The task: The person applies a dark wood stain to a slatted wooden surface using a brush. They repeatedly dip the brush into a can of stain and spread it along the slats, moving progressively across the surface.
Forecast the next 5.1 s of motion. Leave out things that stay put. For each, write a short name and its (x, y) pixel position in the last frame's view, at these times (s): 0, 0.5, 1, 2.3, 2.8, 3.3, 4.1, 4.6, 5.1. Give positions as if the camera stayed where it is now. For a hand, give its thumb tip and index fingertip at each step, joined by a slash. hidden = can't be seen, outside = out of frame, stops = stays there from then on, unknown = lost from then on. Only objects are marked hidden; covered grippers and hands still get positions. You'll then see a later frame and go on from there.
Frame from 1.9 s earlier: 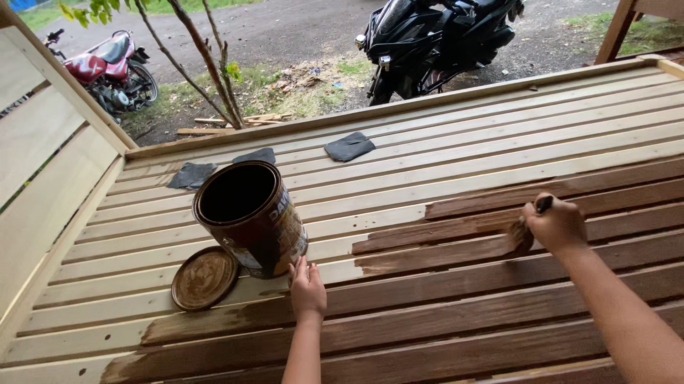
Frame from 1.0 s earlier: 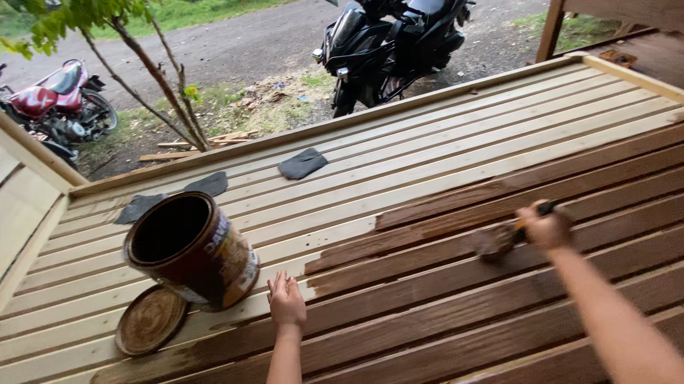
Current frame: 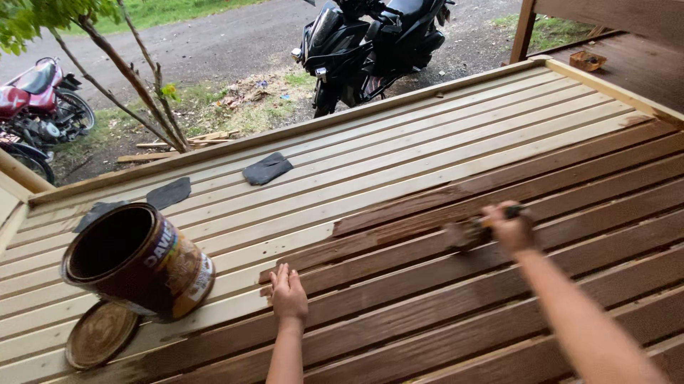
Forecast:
paintbrush with yellow and black handle: (483, 225) (394, 253) (353, 255) (512, 196) (420, 212) (465, 200) (527, 161) (401, 189) (524, 168)
left hand: (293, 271)/(285, 264) (279, 276)/(273, 269) (247, 291)/(242, 282) (301, 263)/(295, 256) (335, 246)/(325, 239) (344, 242)/(334, 236) (343, 240)/(334, 235) (327, 246)/(318, 241) (340, 243)/(332, 237)
right hand: (490, 208)/(492, 218) (391, 254)/(394, 249) (358, 233)/(360, 246) (508, 178)/(516, 186) (417, 192)/(421, 200) (446, 189)/(455, 194) (516, 149)/(523, 148) (386, 193)/(385, 194) (522, 130)/(520, 155)

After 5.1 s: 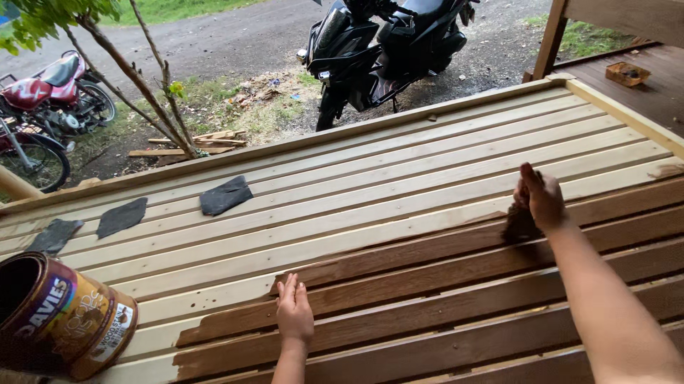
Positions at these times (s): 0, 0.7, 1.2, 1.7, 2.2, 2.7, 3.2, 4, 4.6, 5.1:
paintbrush with yellow and black handle: (524, 211) (439, 215) (426, 219) (479, 215) (453, 223) (490, 217) (485, 210) (257, 264) (420, 222) (290, 244)
left hand: (300, 284)/(295, 274) (284, 291)/(282, 281) (293, 287)/(293, 278) (292, 286)/(292, 277) (297, 282)/(297, 273) (315, 279)/(315, 270) (298, 285)/(301, 276) (189, 329)/(194, 317) (217, 313)/(227, 304) (193, 325)/(201, 313)
right hand: (524, 167)/(520, 194) (455, 176)/(452, 180) (390, 212)/(400, 222) (494, 179)/(489, 190) (451, 190)/(448, 204) (498, 180)/(497, 189) (469, 183)/(471, 197) (258, 229)/(259, 242) (422, 183)/(423, 197) (263, 229)/(268, 230)

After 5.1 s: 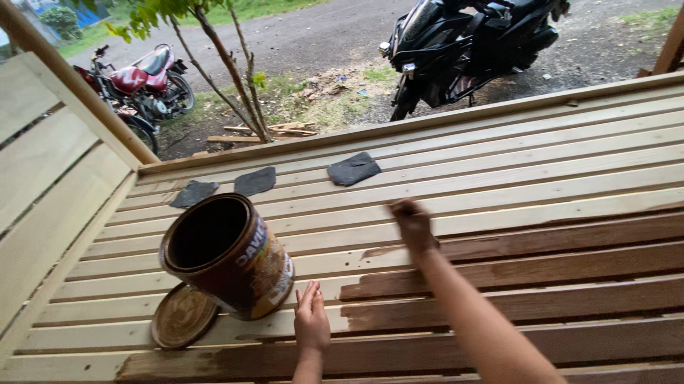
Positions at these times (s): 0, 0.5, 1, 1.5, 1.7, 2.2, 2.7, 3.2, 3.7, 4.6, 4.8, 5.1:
paintbrush with yellow and black handle: (415, 224) (458, 242) (573, 218) (451, 237) (562, 233) (550, 242) (658, 220) (606, 240) (662, 228) (672, 222) outside outside
left hand: (316, 292)/(318, 282) (328, 287)/(331, 281) (346, 283)/(350, 276) (341, 281)/(344, 275) (371, 274)/(371, 266) (410, 275)/(408, 268) (447, 266)/(443, 258) (453, 262)/(448, 254) (489, 249)/(481, 241) (561, 239)/(547, 232) (572, 244)/(559, 236) (579, 244)/(563, 237)
right hand: (388, 206)/(392, 208) (472, 227)/(475, 232) (557, 195)/(572, 207) (449, 219)/(455, 223) (568, 216)/(578, 221) (535, 230)/(547, 229) (670, 194)/(674, 201) (592, 227)/(596, 226) (673, 208)/(680, 218) (683, 193)/outside outside outside

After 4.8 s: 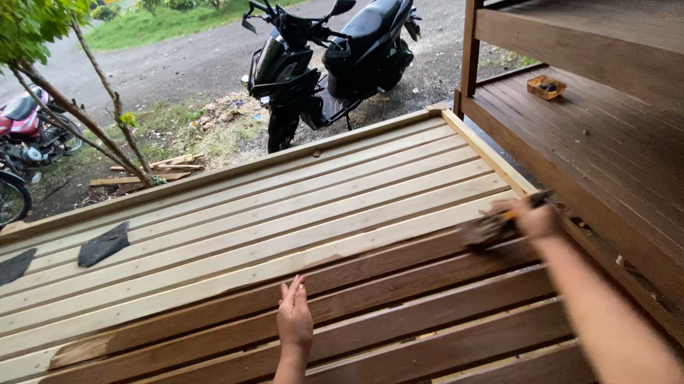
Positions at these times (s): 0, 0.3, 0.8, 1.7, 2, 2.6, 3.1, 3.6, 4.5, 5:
paintbrush with yellow and black handle: (504, 219) (516, 211) (387, 251) (563, 225) (524, 178) (573, 228) (500, 244) (266, 332) (241, 310) (306, 285)
left hand: (300, 288)/(304, 277) (300, 289)/(304, 279) (292, 291)/(297, 280) (335, 277)/(339, 267) (319, 283)/(322, 274) (333, 281)/(338, 271) (299, 298)/(305, 286) (206, 334)/(219, 319) (130, 367)/(149, 350) (94, 372)/(113, 356)
right hand: (510, 197)/(520, 212) (507, 195)/(518, 209) (384, 235)/(387, 240) (540, 204)/(550, 198) (506, 171)/(516, 168) (557, 222)/(564, 213) (493, 232)/(501, 234) (259, 320)/(273, 317) (235, 309)/(236, 306) (280, 284)/(292, 291)

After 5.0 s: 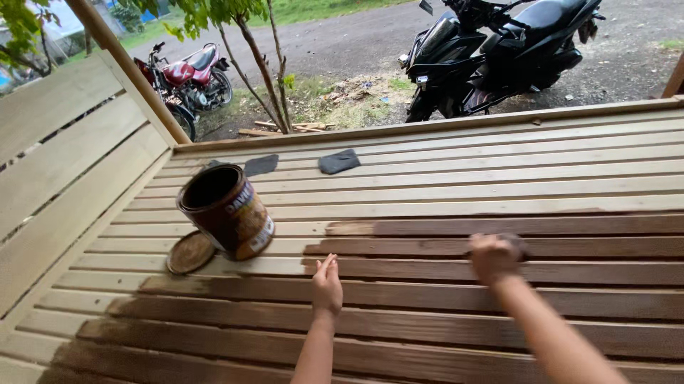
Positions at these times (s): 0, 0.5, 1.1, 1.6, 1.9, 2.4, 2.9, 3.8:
paintbrush with yellow and black handle: (509, 246) (337, 254) (476, 264) (381, 262) (522, 253) (325, 265) (469, 256) (431, 237)
left hand: (332, 260)/(336, 254) (277, 264)/(287, 259) (294, 260)/(305, 255) (294, 261)/(299, 256) (291, 260)/(273, 254) (307, 262)/(272, 254) (291, 256)/(255, 248) (262, 250)/(230, 240)
right hand: (480, 239)/(489, 249) (339, 243)/(345, 247) (464, 250)/(478, 262) (387, 240)/(387, 249) (514, 232)/(520, 239) (327, 258)/(331, 266) (467, 237)/(479, 241) (436, 219)/(444, 225)

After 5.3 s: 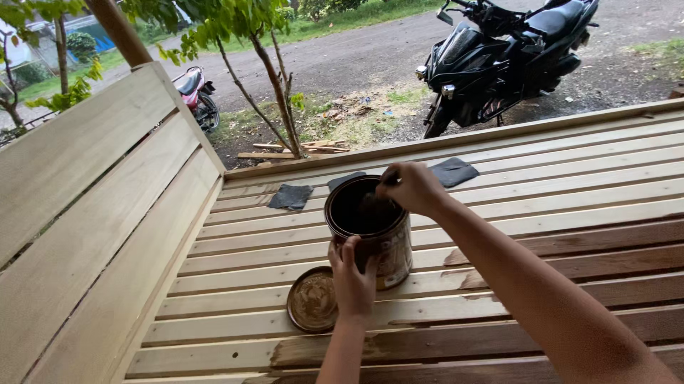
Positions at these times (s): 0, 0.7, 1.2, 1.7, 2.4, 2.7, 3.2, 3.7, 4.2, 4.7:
paintbrush with yellow and black handle: (383, 192) (372, 202) (415, 180) (429, 168) (453, 173) (542, 239) (521, 284) (467, 304) (493, 304) (425, 310)
open Davies wood stain can: (369, 231) (368, 231) (369, 230) (371, 228) (371, 229) (369, 229) (361, 228) (355, 222) (364, 220) (364, 220)
left hand: (375, 254)/(357, 234) (381, 263)/(363, 235) (372, 274)/(358, 239) (372, 279)/(356, 241) (385, 278)/(359, 243) (406, 291)/(404, 254) (387, 300)/(401, 263) (364, 295)/(369, 262) (340, 306)/(340, 272) (331, 320)/(328, 282)
right hand: (380, 193)/(383, 183) (372, 197)/(375, 192) (440, 159)/(439, 165) (445, 138)/(452, 143) (468, 158)/(468, 157) (570, 212)/(565, 219) (526, 268)/(532, 274) (457, 286)/(468, 286) (498, 280)/(504, 287) (424, 297)/(427, 302)

